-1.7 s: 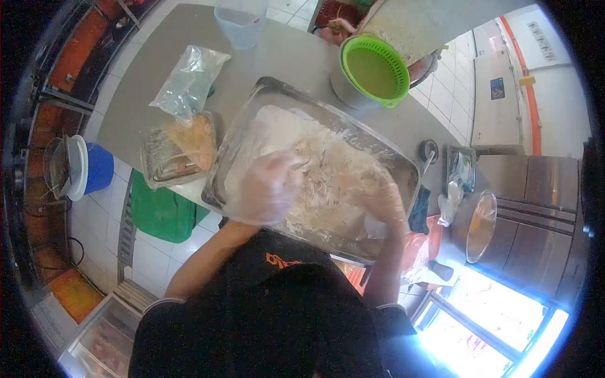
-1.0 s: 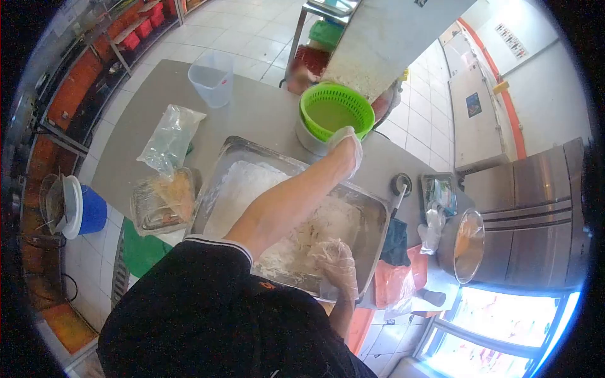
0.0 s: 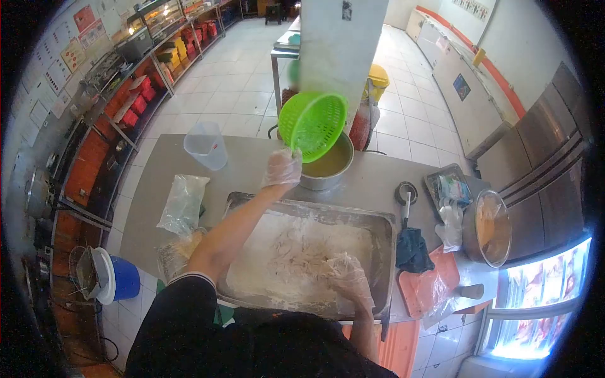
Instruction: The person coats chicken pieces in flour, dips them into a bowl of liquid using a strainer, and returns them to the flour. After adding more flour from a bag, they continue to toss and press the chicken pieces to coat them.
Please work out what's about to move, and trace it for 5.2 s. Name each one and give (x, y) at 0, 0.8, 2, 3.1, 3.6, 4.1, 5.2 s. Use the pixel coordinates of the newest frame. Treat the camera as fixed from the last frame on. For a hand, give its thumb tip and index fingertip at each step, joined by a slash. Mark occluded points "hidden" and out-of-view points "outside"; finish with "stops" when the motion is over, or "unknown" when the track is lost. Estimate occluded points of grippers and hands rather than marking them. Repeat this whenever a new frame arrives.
green plastic strainer basket: (313, 126) (315, 136) (315, 149) stops
handful of floured chicken pieces: (338, 266) (336, 267) (311, 152) stops
left hand: (298, 152)/(293, 157) (302, 153)/(304, 155) (243, 275)/(235, 271) (245, 272)/(238, 268) stops
right hand: (328, 276)/(334, 262) (325, 277)/(332, 264) (308, 144)/(307, 144) (329, 257)/(331, 251) (282, 253)/(287, 247) (283, 264)/(279, 261) (334, 252)/(332, 246)

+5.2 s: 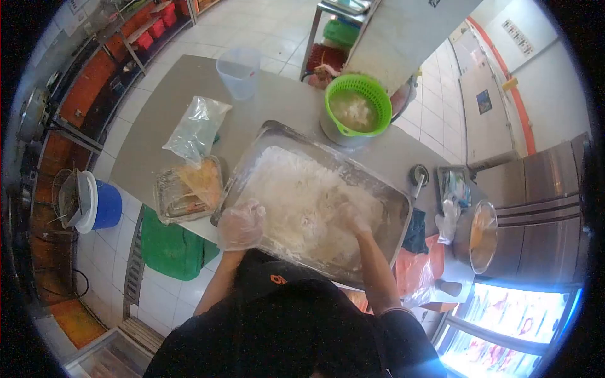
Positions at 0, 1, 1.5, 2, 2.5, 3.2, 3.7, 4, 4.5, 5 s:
handful of floured chicken pieces: hidden hidden hidden (346, 192) (359, 184) (350, 99) hidden hidden hidden hidden
right hand: (343, 211)/(342, 204) (343, 208)/(343, 205) (340, 198)/(343, 181) (348, 199)/(345, 194) (367, 198)/(360, 179) (360, 108)/(362, 107) (352, 126)/(347, 130) (371, 132)/(367, 138) (352, 112)/(349, 109) (329, 156)/(319, 157)

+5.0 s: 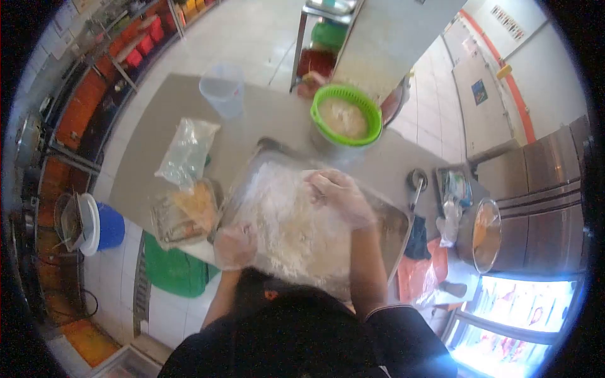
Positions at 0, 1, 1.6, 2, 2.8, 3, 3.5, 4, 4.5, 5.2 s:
handful of floured chicken pieces: hidden hidden hidden hidden hidden (370, 251) (371, 219) (342, 122) hidden hidden
right hand: (317, 179)/(307, 180) (347, 233)/(349, 223) (356, 239)/(353, 232) (360, 237)/(358, 228) (361, 226)/(364, 217) (364, 253)/(366, 249) (366, 215)/(368, 219) (353, 114)/(354, 108) (310, 225)/(306, 211) (347, 221)/(348, 214)

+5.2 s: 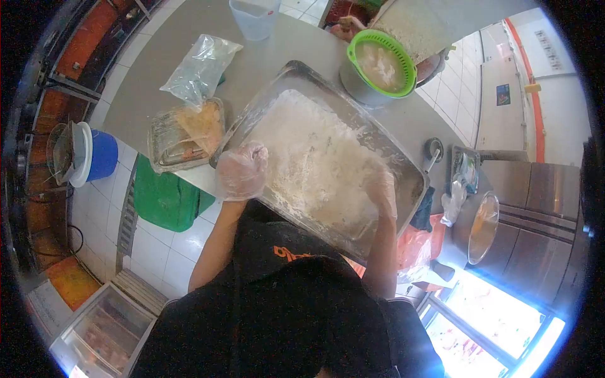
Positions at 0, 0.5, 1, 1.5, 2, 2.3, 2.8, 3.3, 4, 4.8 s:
handful of floured chicken pieces: hidden hidden hidden (376, 178) (376, 142) (391, 68) hidden hidden hidden hidden
right hand: (365, 169)/(367, 162) (349, 180)/(350, 172) (377, 172)/(380, 161) (375, 176)/(378, 164) (375, 140)/(372, 138) (398, 64)/(393, 61) (320, 186)/(327, 170) (356, 179)/(359, 166) (354, 169)/(357, 164) (364, 163)/(365, 159)

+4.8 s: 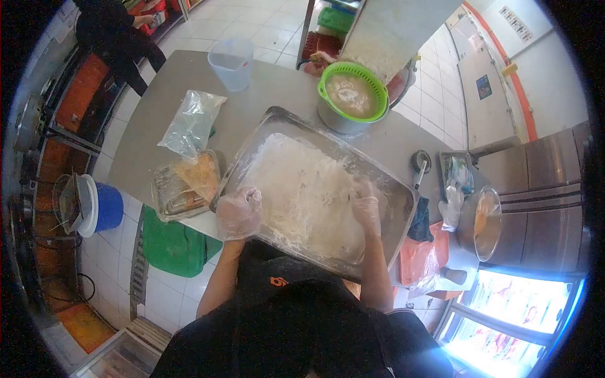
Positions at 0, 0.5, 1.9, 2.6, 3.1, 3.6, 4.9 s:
left hand: (256, 193)/(253, 194) (255, 194)/(252, 192) (267, 198)/(260, 195) (272, 202)/(263, 187) (295, 231)/(294, 235) (280, 178)/(257, 162) (302, 200)/(293, 204)
right hand: (350, 190)/(351, 186) (350, 186)/(350, 180) (327, 187)/(330, 171) (339, 224)/(341, 224) (305, 219)/(297, 228) (358, 192)/(357, 193) (311, 208)/(309, 204)

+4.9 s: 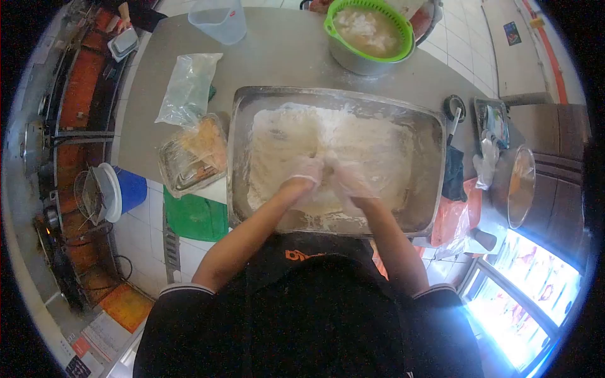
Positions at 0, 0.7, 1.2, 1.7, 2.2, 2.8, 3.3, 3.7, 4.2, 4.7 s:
left hand: (320, 159)/(310, 162) (302, 175)/(313, 179) (293, 136)/(280, 118) (289, 121)/(287, 112) (276, 146)/(270, 145) (290, 152)/(298, 154) (316, 155)/(307, 150) (308, 181)/(303, 179) (310, 178)/(310, 178) (288, 149)/(283, 147)
right hand: (331, 165)/(329, 160) (332, 174)/(322, 183) (360, 134)/(371, 130) (321, 143)/(329, 132) (339, 150)/(343, 131) (321, 157)/(325, 149) (309, 156)/(311, 136) (313, 151)/(309, 139) (302, 159)/(304, 160) (322, 162)/(328, 152)

